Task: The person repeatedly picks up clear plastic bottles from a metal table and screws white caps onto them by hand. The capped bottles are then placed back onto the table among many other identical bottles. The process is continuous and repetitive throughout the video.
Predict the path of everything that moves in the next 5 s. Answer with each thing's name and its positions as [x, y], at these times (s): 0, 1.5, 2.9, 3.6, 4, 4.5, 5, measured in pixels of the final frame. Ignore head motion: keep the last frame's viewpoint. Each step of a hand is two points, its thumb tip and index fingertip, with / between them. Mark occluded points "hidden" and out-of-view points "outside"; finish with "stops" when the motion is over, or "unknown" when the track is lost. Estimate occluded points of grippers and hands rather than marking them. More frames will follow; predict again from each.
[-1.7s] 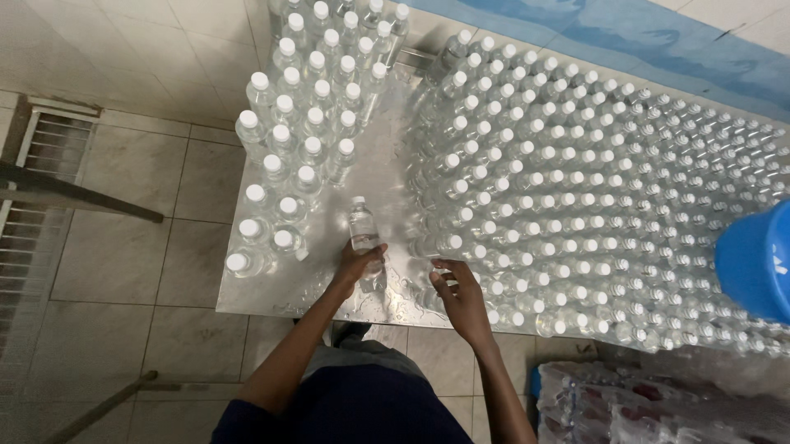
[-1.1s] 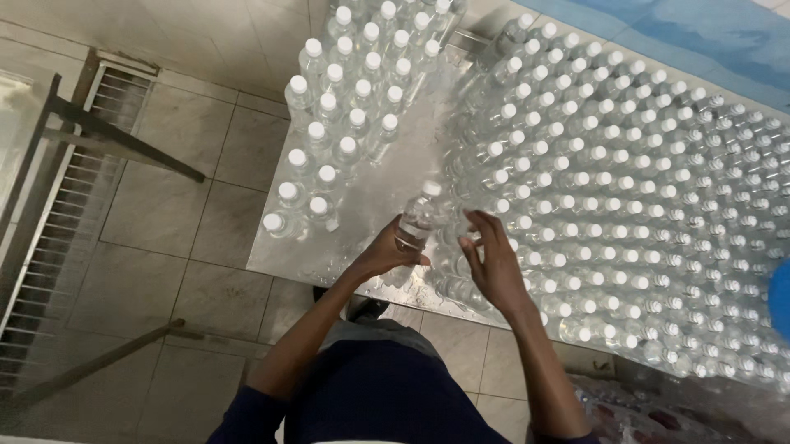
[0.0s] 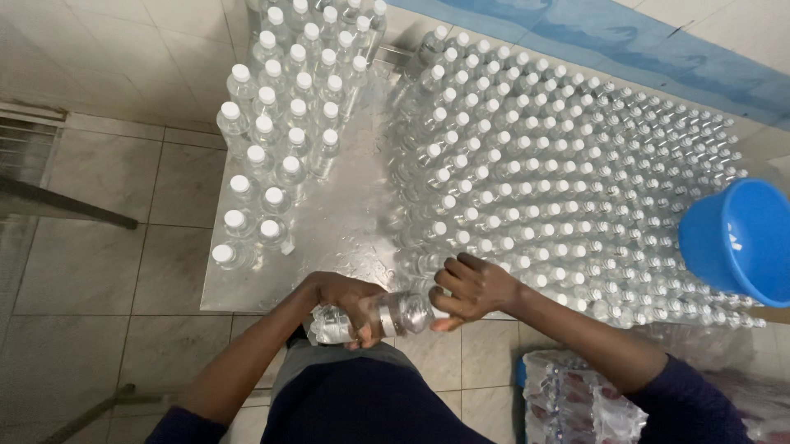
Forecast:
clear plastic bottle with white cap: [278, 236] [278, 236] [352, 231] [390, 256] [390, 275] [379, 314] [382, 281]
left hand: [367, 344]/[369, 348] [289, 269]/[260, 248] [372, 241]/[359, 234] [386, 293]/[382, 251] [383, 306]/[386, 265] [365, 347]/[376, 333] [382, 279]/[392, 269]
right hand: [434, 332]/[440, 295] [301, 258]/[310, 220] [411, 245]/[416, 229] [424, 226]/[451, 254] [434, 271]/[445, 264] [427, 337]/[439, 303] [415, 296]/[437, 306]

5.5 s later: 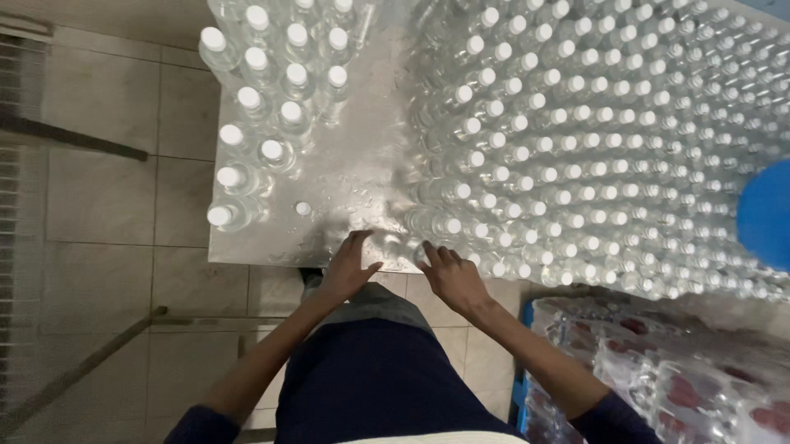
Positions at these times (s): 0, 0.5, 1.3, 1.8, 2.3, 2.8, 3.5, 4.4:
clear plastic bottle with white cap: [395, 249] [431, 239] [431, 239] [431, 239] [431, 239] hidden hidden hidden
clear plastic bottle with white cap: [233, 216] [234, 217] [384, 203] [358, 190] [342, 196] [369, 207] [88, 238] [332, 214]
left hand: [382, 264]/[372, 231] [262, 206]/[217, 202] [396, 199]/[386, 190] [376, 188]/[359, 182] [360, 206]/[356, 188] [368, 256]/[379, 203] [112, 292]/[197, 267] [346, 235]/[391, 229]
right hand: [418, 264]/[424, 245] [434, 264]/[444, 240] [479, 290]/[479, 278] [444, 277]/[448, 271] [360, 282]/[367, 277] [412, 228]/[421, 195] [167, 295]/[231, 276] [394, 270]/[397, 270]

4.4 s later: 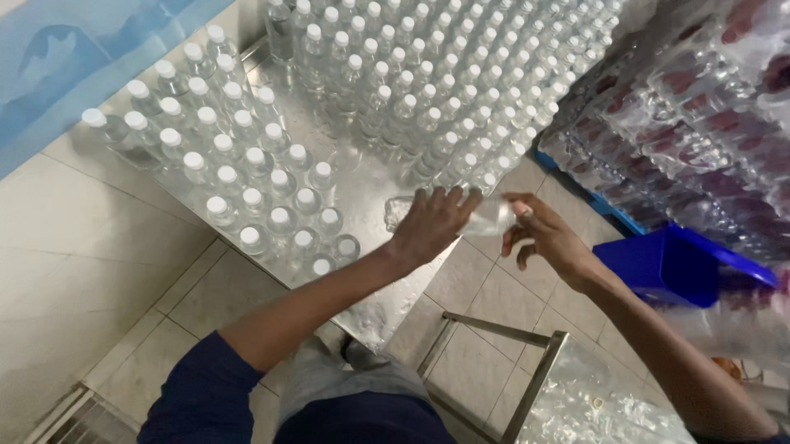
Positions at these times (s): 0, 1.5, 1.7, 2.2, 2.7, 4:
clear plastic bottle with white cap: hidden outside [226, 11] [261, 123] [264, 117] [255, 119]
left hand: [450, 228]/[473, 193] [178, 58]/outside [239, 71]/[248, 15] [272, 118]/[282, 129] [257, 127]/[279, 131] [202, 107]/[278, 114]
right hand: [517, 198]/[504, 204] outside outside [309, 136]/[314, 148] [298, 95]/[310, 74] [298, 114]/[319, 123]

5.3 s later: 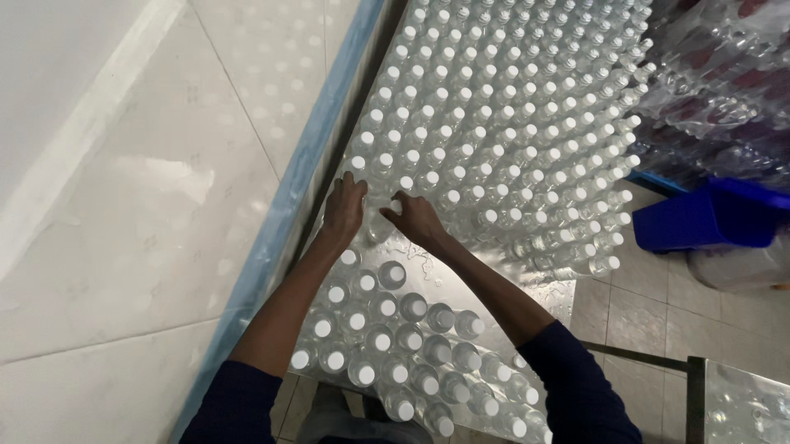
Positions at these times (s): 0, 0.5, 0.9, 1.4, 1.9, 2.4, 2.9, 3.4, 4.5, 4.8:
clear plastic bottle with white cap: [384, 218] [374, 204] stops
clear plastic bottle with white cap: [391, 275] [391, 275] [395, 275] [458, 267] [426, 280] [444, 286] [445, 330] [454, 360] [456, 253] [411, 234]
left hand: [358, 200]/[359, 197] [348, 205]/[351, 178] [361, 254]/[382, 215] [468, 314]/[455, 279] [447, 295]/[441, 291] [455, 342]/[447, 299] [436, 369]/[440, 321] [447, 404]/[447, 363] [453, 275]/[455, 229] [385, 292]/[374, 250]
right hand: [378, 212]/[391, 204] [366, 220]/[381, 190] [394, 280]/[394, 264] [498, 238]/[496, 219] [498, 304]/[493, 291] [496, 289]/[501, 249] [498, 317]/[521, 355] [507, 345]/[520, 373] [499, 239]/[493, 241] [409, 222]/[418, 215]

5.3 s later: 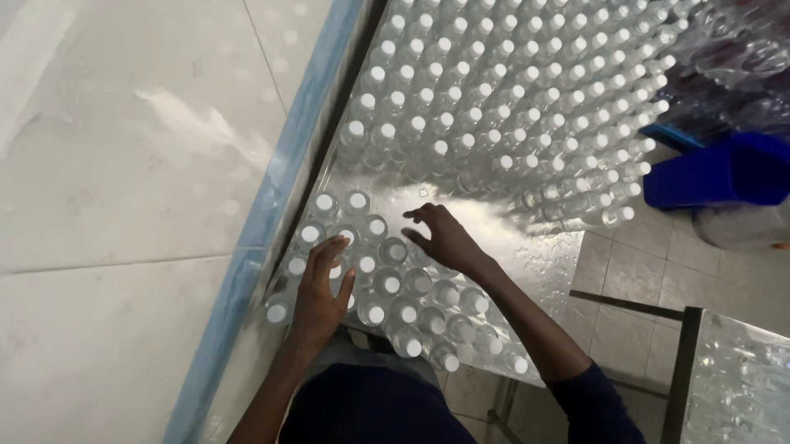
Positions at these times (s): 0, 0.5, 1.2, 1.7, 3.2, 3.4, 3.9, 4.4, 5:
clear plastic bottle with white cap: [374, 229] [389, 223] [433, 217] [447, 246] [496, 253] [496, 243] [405, 177] [406, 165] [406, 165]
clear plastic bottle with white cap: [357, 205] [357, 205] [357, 205] [357, 205] [357, 205] [357, 205] [357, 205] [356, 206] [456, 222]
left hand: [353, 269]/[348, 241] [391, 259]/[371, 203] [447, 251]/[432, 236] [450, 290]/[442, 258] [511, 240]/[533, 258] [492, 219]/[518, 228] [356, 231]/[327, 191] [347, 261]/[329, 225] [470, 254]/[451, 238]
right hand: [406, 234]/[406, 215] [396, 233]/[396, 210] [519, 227]/[514, 213] [491, 231]/[485, 206] [524, 289]/[530, 320] [564, 255]/[536, 266] [402, 166]/[412, 161] [357, 214]/[351, 194] [518, 188]/[504, 175]

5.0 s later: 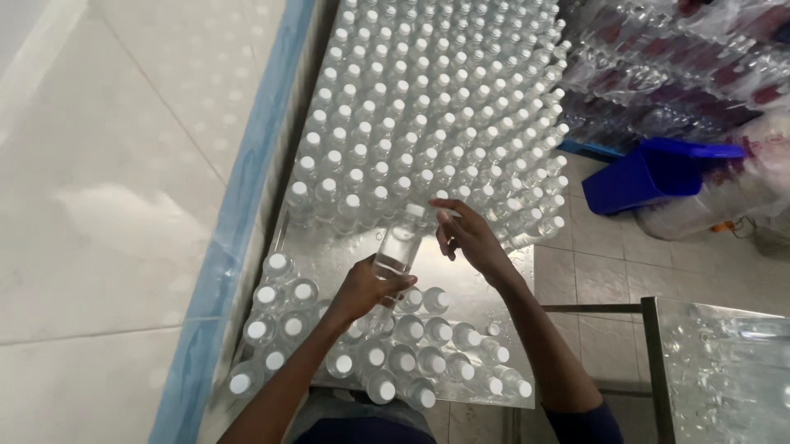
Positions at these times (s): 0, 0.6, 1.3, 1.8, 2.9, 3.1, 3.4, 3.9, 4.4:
clear plastic bottle with white cap: [396, 253] [393, 263] [411, 297] [417, 319] [431, 359] [436, 316] [425, 271] [402, 229] hidden
left hand: [415, 280]/[399, 270] [410, 279]/[399, 282] [403, 332]/[399, 291] [403, 356]/[406, 311] [417, 397]/[412, 398] [443, 350]/[433, 328] [414, 275]/[429, 255] [365, 277]/[347, 234] [272, 309]/[246, 281]
right hand: [443, 213]/[431, 205] [453, 265]/[446, 261] [445, 272]/[467, 305] [461, 330]/[467, 310] [483, 375]/[491, 347] [474, 282]/[487, 313] [463, 252]/[479, 273] [406, 220]/[414, 210] [279, 273]/[273, 253]

